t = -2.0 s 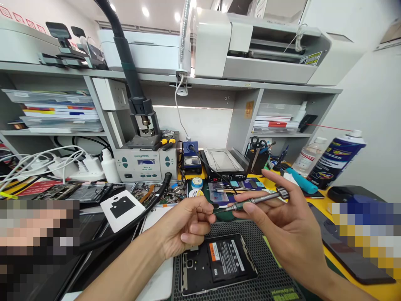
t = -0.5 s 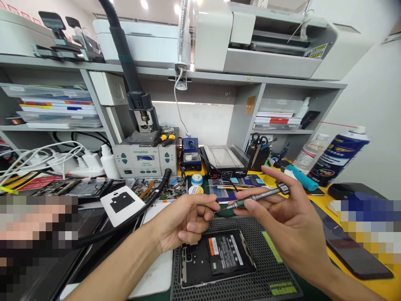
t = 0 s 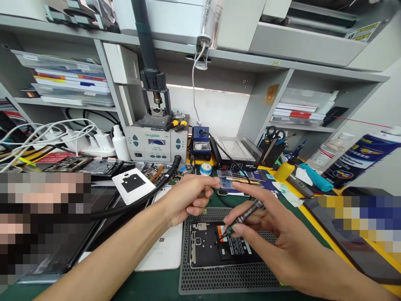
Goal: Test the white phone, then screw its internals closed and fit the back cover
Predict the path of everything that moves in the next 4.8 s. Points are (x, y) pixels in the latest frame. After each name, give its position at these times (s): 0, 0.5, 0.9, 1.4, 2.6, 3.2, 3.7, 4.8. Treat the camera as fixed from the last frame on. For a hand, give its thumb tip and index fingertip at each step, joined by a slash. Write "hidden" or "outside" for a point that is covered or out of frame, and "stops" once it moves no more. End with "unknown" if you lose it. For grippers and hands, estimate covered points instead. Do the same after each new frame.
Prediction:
grey precision screwdriver: (242, 218) (232, 222) (226, 226) (226, 224) (227, 223) (229, 223) (228, 229) hidden
left hand: (222, 179)/(216, 187) (224, 184)/(214, 189) (221, 187)/(208, 191) (214, 204)/(214, 203) (211, 210)/(214, 209) (213, 212)/(215, 212) (212, 213)/(214, 212) (215, 213)/(215, 215)
right hand: (240, 228)/(233, 187) (233, 238)/(216, 201) (231, 244)/(211, 214) (223, 239)/(213, 219) (225, 238)/(210, 215) (226, 239)/(213, 214) (226, 239)/(219, 226) unknown

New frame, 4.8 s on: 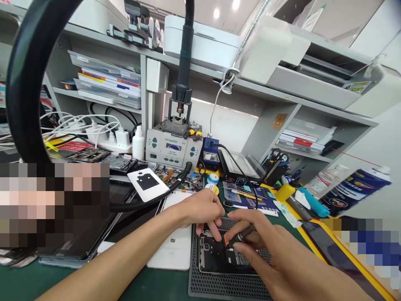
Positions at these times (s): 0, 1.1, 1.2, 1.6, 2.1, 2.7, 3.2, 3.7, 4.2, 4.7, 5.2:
grey precision screwdriver: hidden (274, 207) (275, 208) (276, 206) (276, 206) (282, 202) (293, 200) (294, 203) (287, 203) (255, 210) (242, 209)
left hand: (226, 221)/(226, 223) (220, 206)/(214, 214) (221, 206)/(216, 213) (220, 205)/(218, 211) (227, 203)/(228, 203) (241, 204)/(240, 205) (245, 203)/(245, 211) (247, 203)/(246, 214) (242, 192)/(244, 212) (222, 199)/(222, 205) (214, 216)/(214, 221)

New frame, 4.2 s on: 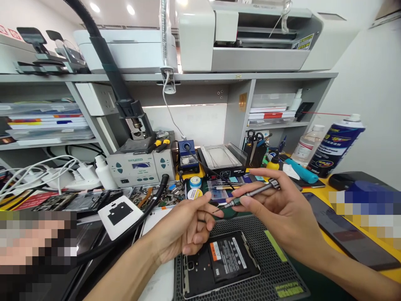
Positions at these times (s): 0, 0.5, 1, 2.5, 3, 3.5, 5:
grey precision screwdriver: (251, 194) (222, 212) (209, 215) (197, 220) (192, 222) hidden hidden
opened phone with exposed battery: (220, 263) (220, 263) (220, 263) (218, 263) (208, 262) (210, 262) (212, 261)
left hand: (212, 193)/(221, 213) (197, 206)/(199, 211) (192, 227)/(193, 233) outside/(191, 257) (172, 297)/(180, 249) outside/(174, 262) (160, 247)/(172, 253)
right hand: (245, 194)/(251, 173) (216, 221)/(207, 196) (207, 225)/(194, 195) (198, 233)/(187, 224) (191, 236)/(185, 224) unknown

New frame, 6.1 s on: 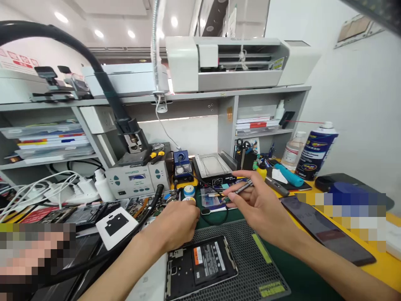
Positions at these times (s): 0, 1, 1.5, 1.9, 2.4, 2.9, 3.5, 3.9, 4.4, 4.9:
grey precision screwdriver: (237, 191) (244, 190) (238, 197) (233, 199) stops
left hand: (195, 218)/(193, 228) (197, 211)/(193, 218) (195, 215)/(191, 221) (194, 217)/(190, 225) (194, 220)/(190, 227) (195, 216)/(189, 225) (203, 216)/(195, 222) (206, 216)/(200, 224) (206, 217)/(200, 223) (204, 216)/(203, 219)
right hand: (230, 190)/(230, 175) (236, 191)/(236, 174) (230, 198)/(231, 181) (227, 199)/(229, 183) (225, 200)/(227, 184) (226, 202)/(227, 185) (227, 195)/(231, 181) (229, 194)/(234, 181) (229, 196)/(233, 182) (228, 201)/(231, 184)

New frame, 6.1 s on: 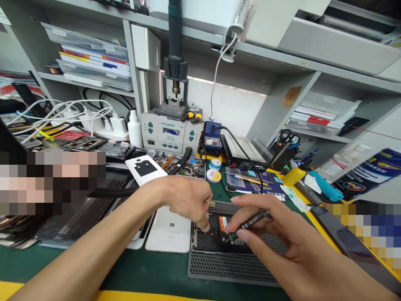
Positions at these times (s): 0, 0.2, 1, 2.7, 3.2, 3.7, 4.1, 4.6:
grey precision screwdriver: (248, 224) (240, 224) hidden (239, 224) (237, 230) (271, 186) (276, 189) (279, 188)
left hand: (210, 231)/(199, 217) (208, 227)/(198, 214) (208, 242)/(198, 218) (208, 250)/(197, 217) (207, 251)/(197, 219) (214, 194)/(209, 197) (221, 192)/(215, 199) (224, 194)/(224, 197)
right hand: (246, 238)/(233, 206) (242, 243)/(223, 212) unknown

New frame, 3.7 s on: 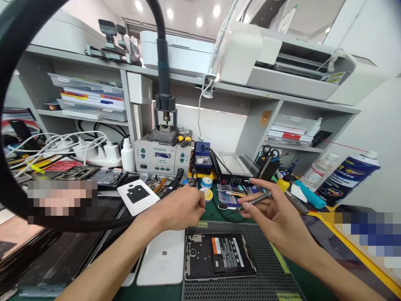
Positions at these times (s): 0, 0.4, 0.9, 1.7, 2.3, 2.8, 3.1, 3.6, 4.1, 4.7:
grey precision screwdriver: (254, 201) (259, 204) (261, 203) (272, 201) (272, 202) (252, 209) (236, 234) (222, 241) (210, 252) (215, 251)
left hand: (205, 214)/(201, 217) (212, 211)/(208, 218) (215, 212)/(215, 216) (228, 212)/(223, 210) (232, 214)/(228, 213) (218, 187)/(210, 198) (214, 212)/(208, 218) (208, 217)/(208, 221) (204, 219)/(206, 220) (213, 218)/(205, 217)
right hand: (249, 200)/(250, 180) (253, 206)/(251, 186) (254, 203)/(255, 184) (269, 196)/(273, 181) (268, 201)/(276, 185) (248, 209)/(250, 189) (232, 239)/(226, 209) (219, 254)/(208, 219) (207, 273)/(197, 255) (208, 266)/(202, 254)

